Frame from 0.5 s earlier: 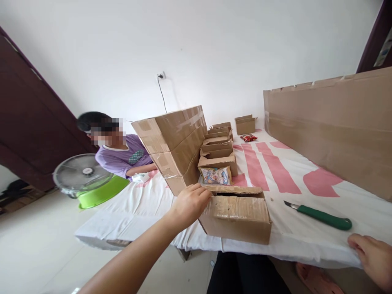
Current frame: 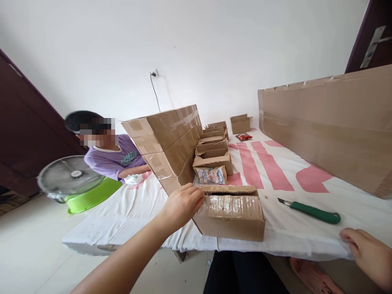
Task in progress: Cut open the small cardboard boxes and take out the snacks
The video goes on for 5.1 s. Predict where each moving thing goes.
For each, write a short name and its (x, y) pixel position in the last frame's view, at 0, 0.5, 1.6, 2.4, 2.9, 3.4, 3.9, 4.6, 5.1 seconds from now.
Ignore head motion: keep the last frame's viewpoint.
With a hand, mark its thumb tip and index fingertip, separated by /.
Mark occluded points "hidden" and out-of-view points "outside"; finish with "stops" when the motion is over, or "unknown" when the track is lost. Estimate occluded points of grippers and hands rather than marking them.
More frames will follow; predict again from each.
left hand: (203, 195)/(202, 201) (200, 197)/(201, 202) (198, 193)/(200, 197) (210, 233)/(214, 236) (253, 273)/(256, 277) (258, 281)/(261, 287) (258, 285)/(267, 290) (255, 285)/(266, 287) (230, 252)/(235, 257)

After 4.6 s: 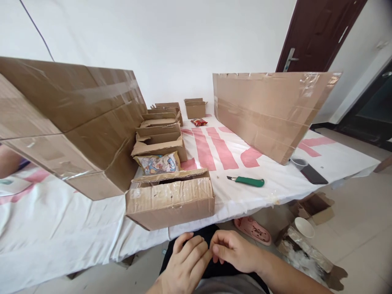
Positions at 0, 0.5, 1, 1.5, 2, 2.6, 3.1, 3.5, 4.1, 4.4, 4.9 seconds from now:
small cardboard box with clear tape: (171, 200) (171, 200) (171, 204) (177, 204) (174, 205) (165, 195) (162, 180) (160, 153) stops
green and white carton: hidden hidden hidden hidden hidden (158, 166) (161, 153) (153, 153) (178, 220) (169, 196) (164, 194)
left hand: (203, 259)/(213, 255) (179, 240)/(183, 244) (93, 229)/(108, 215) (156, 219)/(150, 207) (157, 219)/(152, 212) (145, 200)/(141, 199) (145, 172)/(145, 160) (152, 164)/(149, 147) (171, 227)/(170, 203) (164, 204)/(164, 190) (158, 200)/(154, 193)
right hand: (210, 249)/(216, 254) (253, 198)/(255, 198) (229, 188)/(228, 187) (176, 204)/(174, 208) unknown

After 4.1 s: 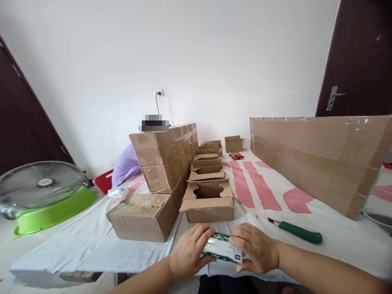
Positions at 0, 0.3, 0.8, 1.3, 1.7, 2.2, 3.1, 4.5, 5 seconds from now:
green and white carton: (222, 248) (212, 223) (208, 220) (208, 208) (211, 198) stops
left hand: (214, 255)/(215, 229) (206, 231)/(207, 216) (201, 225)/(199, 217) (200, 214)/(199, 209) (205, 203)/(202, 198) (206, 204)/(205, 203) (212, 210)/(213, 207) (210, 217)/(213, 210) (161, 219)/(149, 214)
right hand: (236, 267)/(225, 242) (221, 234)/(215, 218) (220, 229)/(216, 217) (219, 232)/(214, 217) (218, 232)/(214, 223) (224, 223)/(221, 219) (224, 221)/(221, 219) (227, 220)/(224, 220) (229, 218)/(225, 214)

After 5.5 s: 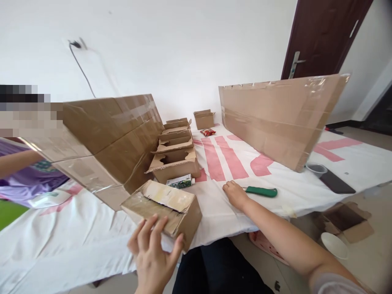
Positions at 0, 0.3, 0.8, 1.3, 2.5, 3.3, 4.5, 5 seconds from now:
small cardboard box with yellowish tape: (163, 212) (166, 209) (165, 207) (166, 205) (166, 205) (168, 205) (172, 205) (181, 209)
cardboard box of tape scraps: hidden hidden (333, 285) (333, 285) hidden (354, 274) hidden hidden
left hand: (177, 230)/(165, 218) (188, 229)/(173, 214) (188, 229)/(172, 212) (189, 230)/(172, 215) (188, 230)/(172, 214) (189, 231)/(172, 214) (187, 219)/(182, 207) (134, 219)/(142, 201)
right hand: (229, 191)/(223, 193) (254, 195)/(250, 196) (291, 216)/(287, 215) (293, 220)/(291, 222) unknown

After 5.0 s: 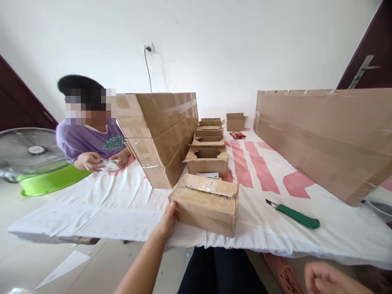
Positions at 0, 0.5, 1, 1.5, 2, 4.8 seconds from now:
small cardboard box with yellowish tape: (206, 203) (220, 209) (219, 212) (219, 209) stops
green utility knife: (294, 215) (285, 208) (209, 193) (264, 199) (272, 203) (290, 213)
left hand: (170, 199)/(176, 186) (193, 230)/(194, 193) (192, 230)/(194, 194) (192, 229)/(193, 192) (194, 230)/(192, 193) (195, 227)/(188, 198)
right hand: (309, 275)/(305, 291) (288, 210)/(284, 203) (216, 195)/(206, 189) (267, 198)/(259, 200) (273, 197)/(267, 198) (242, 207)/(239, 187)

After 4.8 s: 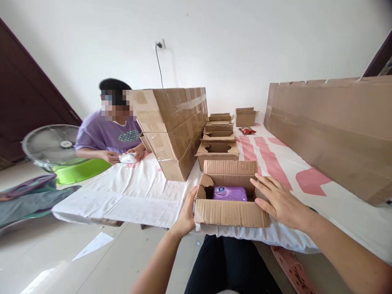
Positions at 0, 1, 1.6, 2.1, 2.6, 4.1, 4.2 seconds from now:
left hand: (208, 216)/(201, 190) (176, 212)/(175, 212) (221, 256)/(228, 258) (230, 259)/(236, 258) (230, 260)/(238, 263) (231, 260)/(238, 261) (223, 254)/(229, 253)
right hand: (255, 199)/(251, 180) (254, 201)/(252, 184) (251, 264)/(244, 269) (276, 272)/(279, 280) outside outside/(312, 283) outside/(311, 285)

